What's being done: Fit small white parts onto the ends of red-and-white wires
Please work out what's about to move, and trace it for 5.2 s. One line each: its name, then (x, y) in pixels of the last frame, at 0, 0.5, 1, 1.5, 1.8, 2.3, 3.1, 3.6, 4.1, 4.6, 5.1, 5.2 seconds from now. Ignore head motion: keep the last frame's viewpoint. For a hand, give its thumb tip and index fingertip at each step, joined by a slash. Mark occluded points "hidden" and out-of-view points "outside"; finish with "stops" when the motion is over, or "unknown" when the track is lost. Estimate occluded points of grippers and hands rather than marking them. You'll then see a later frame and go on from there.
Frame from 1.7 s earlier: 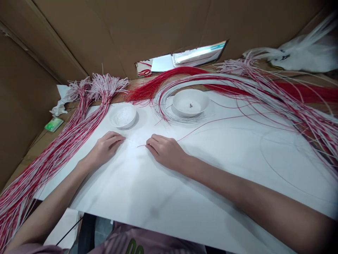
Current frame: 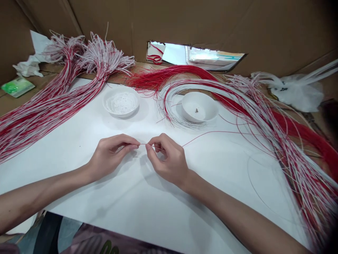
thin red wire: (201, 135) (195, 137) (196, 138) stops
left hand: (135, 146)/(138, 144) (136, 148)/(137, 147) (136, 151)/(135, 148) (136, 152)/(135, 150) (135, 153)/(134, 151) (136, 153)/(134, 150) (136, 153)/(134, 152) (136, 154)/(134, 154) (136, 155)/(136, 154) (136, 155)/(139, 153) stops
right hand: (151, 145)/(150, 149) (145, 150)/(143, 152) (145, 153)/(145, 156) stops

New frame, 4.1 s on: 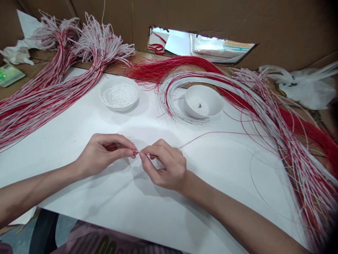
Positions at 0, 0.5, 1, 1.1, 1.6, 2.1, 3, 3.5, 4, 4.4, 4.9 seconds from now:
left hand: (135, 151)/(135, 151) (135, 151)/(138, 149) (134, 150)/(139, 148) (134, 150)/(139, 148) (134, 148)/(137, 147) (134, 149)/(138, 147) (134, 149)/(135, 147) (132, 149)/(135, 148) (130, 147)/(133, 145) (130, 143)/(133, 135) (129, 138)/(132, 137)
right hand: (144, 152)/(143, 156) (144, 151)/(142, 154) (143, 152)/(142, 154) (144, 152)/(142, 155) (147, 150)/(147, 155) (147, 150)/(147, 155) (142, 151)/(141, 150) (144, 151)/(141, 151) (151, 148)/(144, 148) (145, 144)/(141, 148) (144, 143)/(141, 144)

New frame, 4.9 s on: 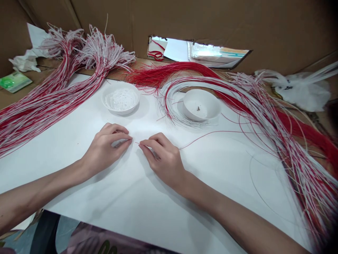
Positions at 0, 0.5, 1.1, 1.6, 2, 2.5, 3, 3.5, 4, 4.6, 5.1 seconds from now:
left hand: (129, 140)/(132, 140) (133, 144)/(134, 142) (134, 147)/(135, 145) (134, 148)/(135, 146) (135, 150)/(137, 149) (134, 149)/(135, 150) (134, 149)/(136, 151) (131, 149)/(135, 147) (128, 146)/(132, 145) (130, 145)/(132, 138) (127, 142)/(132, 142)
right hand: (145, 145)/(141, 146) (145, 147)/(144, 148) (144, 150)/(143, 152) (144, 151)/(143, 153) (142, 153)/(140, 153) (143, 153)/(142, 155) (144, 153)/(142, 156) (142, 151)/(139, 150) (151, 150)/(145, 151) (146, 145)/(142, 148) (146, 144)/(144, 148)

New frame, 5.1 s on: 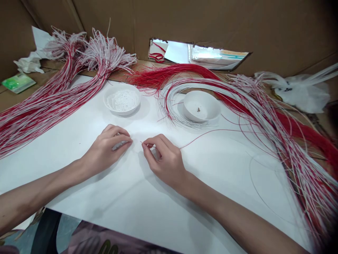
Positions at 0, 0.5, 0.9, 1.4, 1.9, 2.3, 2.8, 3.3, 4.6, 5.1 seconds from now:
left hand: (128, 142)/(133, 142) (134, 146)/(135, 145) (134, 146)/(134, 146) (135, 147)/(135, 146) (136, 149)/(136, 148) (135, 150)/(136, 149) (133, 150)/(136, 149) (133, 151)/(136, 150) (132, 150)/(138, 149) (130, 151)/(139, 152)
right hand: (147, 144)/(145, 148) (146, 149)/(144, 153) (146, 150)/(144, 153) (145, 151)/(143, 154) (144, 151)/(141, 154) (143, 152)/(140, 153) (143, 152)/(140, 153) (143, 152)/(140, 154) (143, 150)/(141, 152) (141, 152)/(140, 152)

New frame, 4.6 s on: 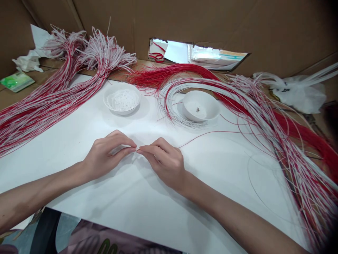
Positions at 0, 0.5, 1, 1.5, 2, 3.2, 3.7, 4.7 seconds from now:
left hand: (132, 149)/(137, 148) (130, 150)/(138, 151) (126, 144)/(130, 144) (121, 139)/(126, 137) (120, 140)/(125, 142) (131, 150)/(132, 146) (132, 150)/(132, 147) (131, 150)/(131, 142)
right hand: (142, 149)/(141, 151) (141, 151)/(140, 151) (156, 148)/(148, 148) (146, 146)/(140, 148) (144, 147)/(141, 149) (143, 151)/(142, 154) stops

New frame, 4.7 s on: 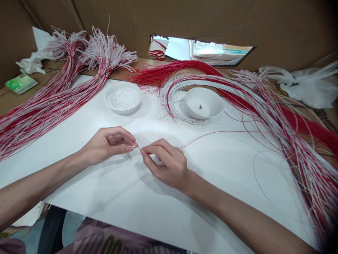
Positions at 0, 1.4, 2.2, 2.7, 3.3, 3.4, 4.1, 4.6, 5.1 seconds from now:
left hand: (134, 149)/(133, 141) (133, 151)/(135, 145) (132, 150)/(136, 146) (131, 150)/(137, 143) (129, 145)/(132, 136) (127, 143)/(130, 134) (122, 147)/(126, 146) (125, 146)/(129, 150) (125, 146)/(128, 149)
right hand: (145, 151)/(144, 153) (144, 152)/(141, 155) (144, 152)/(141, 156) (144, 151)/(139, 152) (151, 149)/(147, 150) (155, 148)/(149, 148) (148, 145)/(142, 146) (146, 148)/(143, 151) (146, 148)/(143, 151)

